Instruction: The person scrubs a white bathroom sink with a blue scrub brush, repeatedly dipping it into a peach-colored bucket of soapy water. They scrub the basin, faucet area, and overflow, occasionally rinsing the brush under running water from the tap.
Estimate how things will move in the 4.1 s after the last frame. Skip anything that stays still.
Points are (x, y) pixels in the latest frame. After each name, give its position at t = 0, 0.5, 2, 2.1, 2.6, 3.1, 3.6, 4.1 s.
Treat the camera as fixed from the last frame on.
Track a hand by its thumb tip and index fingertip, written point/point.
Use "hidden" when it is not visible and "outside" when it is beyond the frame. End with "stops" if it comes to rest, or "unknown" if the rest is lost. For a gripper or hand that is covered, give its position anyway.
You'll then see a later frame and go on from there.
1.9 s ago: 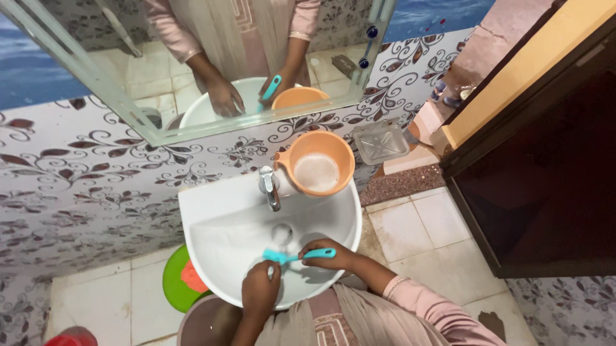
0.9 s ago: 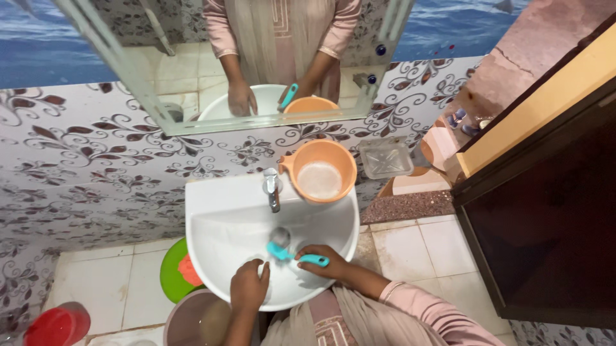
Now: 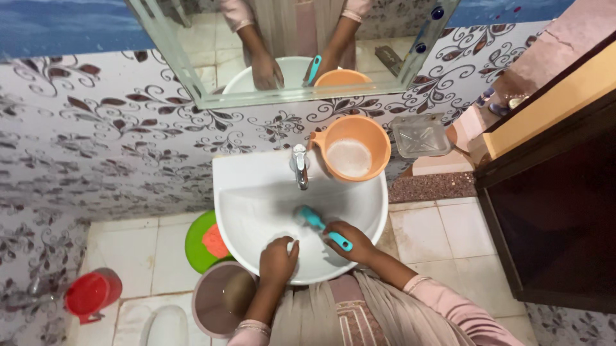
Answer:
turquoise scrub brush: (325, 229) (328, 239) (326, 246) (326, 232) (321, 248) (318, 237) (323, 246) (329, 236)
left hand: (298, 242)/(292, 241) (302, 247)/(292, 242) (293, 246)/(285, 241) (289, 246)/(281, 240) (287, 249)/(279, 240) (292, 248)/(287, 243) (291, 243)/(286, 241) (288, 239)/(280, 237)

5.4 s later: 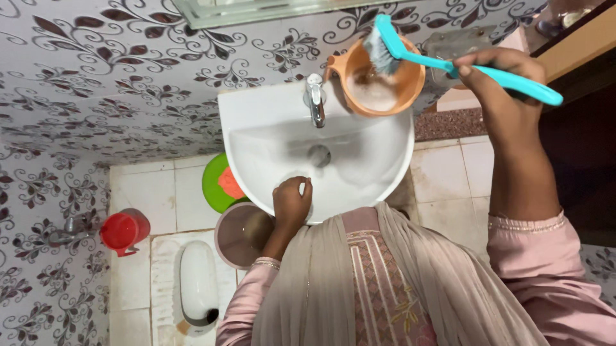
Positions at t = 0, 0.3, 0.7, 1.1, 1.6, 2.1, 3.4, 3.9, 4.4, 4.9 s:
turquoise scrub brush: (452, 66) (382, 136) (341, 181) (340, 183) (333, 185) (342, 169) (332, 170) (312, 187) (335, 193) (333, 189)
left hand: (309, 180)/(306, 181) (292, 176)/(287, 171) (290, 180)/(284, 174) (293, 181)/(288, 178) (301, 186)/(297, 186) (293, 184)/(288, 184) (304, 190)/(298, 191) (333, 208)/(318, 188) (336, 195)/(330, 194) (330, 209)/(335, 200)
right hand: (463, 71)/(461, 69) (395, 150)/(392, 141) (345, 186)/(342, 183) (349, 188)/(344, 182) (339, 188)/(335, 183) (342, 181)/(341, 176) (334, 191)/(331, 176) (330, 196)/(317, 178) (351, 188)/(341, 177) (346, 192)/(341, 183)

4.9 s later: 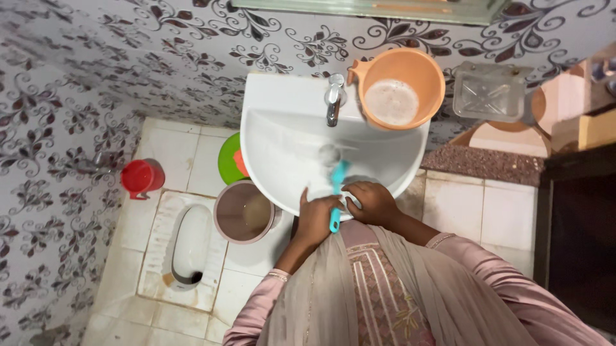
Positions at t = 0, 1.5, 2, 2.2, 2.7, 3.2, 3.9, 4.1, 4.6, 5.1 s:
turquoise scrub brush: (337, 195) (318, 179) (305, 170) (314, 181) (305, 167) (329, 168) (337, 175) (307, 173) (324, 169) (349, 176)
left hand: (329, 213)/(336, 206) (329, 192)/(324, 189) (315, 176)/(313, 176) (312, 187)/(308, 189) (318, 184)/(313, 179) (340, 183)/(332, 181) (345, 185)/(339, 185) (330, 183)/(319, 181) (338, 174)/(333, 175) (350, 182)/(349, 181)
right hand: (348, 201)/(345, 191) (355, 203)/(356, 198) (352, 180)/(356, 175) (357, 174)/(361, 172) (359, 179)/(359, 176) (365, 177)/(365, 173) (358, 180)/(358, 174) (359, 179)/(357, 173) (356, 177)/(357, 173) (354, 183)/(356, 180)

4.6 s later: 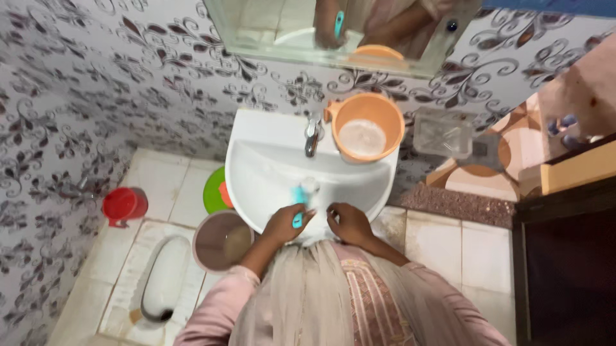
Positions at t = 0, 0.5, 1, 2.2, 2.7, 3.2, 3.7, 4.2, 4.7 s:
turquoise scrub brush: (298, 207) (322, 214) (306, 214) (301, 215) (294, 223) (279, 228) (262, 220) (257, 206) (290, 218)
left hand: (311, 212)/(307, 212) (323, 220)/(322, 219) (300, 235)/(304, 226) (299, 228)/(298, 221) (286, 236)/(285, 230) (276, 237)/(276, 233) (265, 241)/(265, 235) (277, 225)/(273, 220) (306, 230)/(298, 228)
right hand: (329, 215)/(330, 212) (327, 221)/(329, 218) (327, 220)/(329, 219) (325, 219)/(328, 214) (325, 221)/(328, 214) (327, 217)/(331, 215) (326, 217)/(329, 215) (330, 223)/(333, 220) (339, 225)/(331, 217)

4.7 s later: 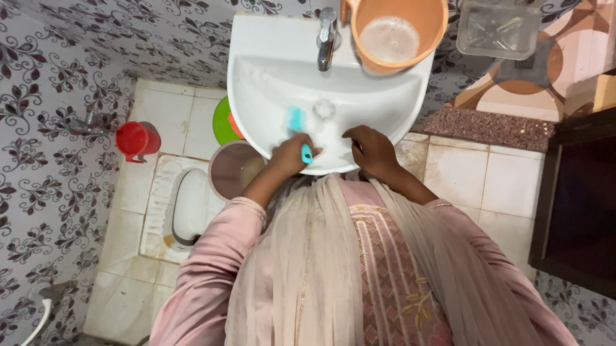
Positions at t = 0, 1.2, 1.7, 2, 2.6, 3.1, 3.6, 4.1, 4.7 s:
turquoise scrub brush: (301, 136) (343, 145) (377, 127) (384, 124) (408, 34) (390, 118) (364, 144) (366, 140) (378, 138)
left hand: (319, 150)/(311, 148) (339, 177)/(335, 127) (292, 129)/(284, 111) (293, 127)/(287, 114) (296, 123)/(289, 114) (295, 128)/(288, 121) stops
right hand: (356, 143)/(348, 134) (341, 159)/(345, 144) (365, 144)/(368, 137) (386, 138)/(388, 128) (410, 45)/(414, 38) (395, 130)/(393, 124) (368, 148)/(365, 144) (369, 141)/(371, 138) (379, 132)/(381, 131)

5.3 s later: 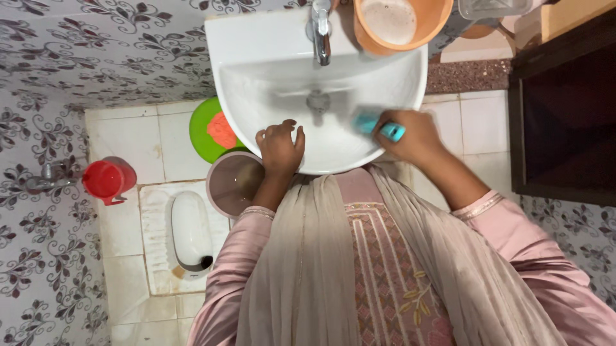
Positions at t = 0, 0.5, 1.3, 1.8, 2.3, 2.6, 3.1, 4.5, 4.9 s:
turquoise scrub brush: (378, 126) (322, 141) (350, 112) (328, 125) (264, 112) (302, 120) (232, 86) (225, 47) (289, 2)
left hand: (300, 128)/(294, 125) (303, 130)/(294, 129) (304, 127)/(296, 125) (335, 136)/(337, 112) (293, 136)/(289, 128) (312, 142)/(304, 138) (266, 108)/(259, 115) (262, 63)/(257, 62) (289, 42)/(286, 48)
right hand: (376, 137)/(378, 130) (329, 145)/(325, 137) (352, 129)/(352, 118) (355, 127)/(342, 106) (363, 126)/(348, 120) (358, 127)/(346, 122) (359, 125)/(346, 116) (364, 129)/(352, 125) (372, 128)/(360, 121)

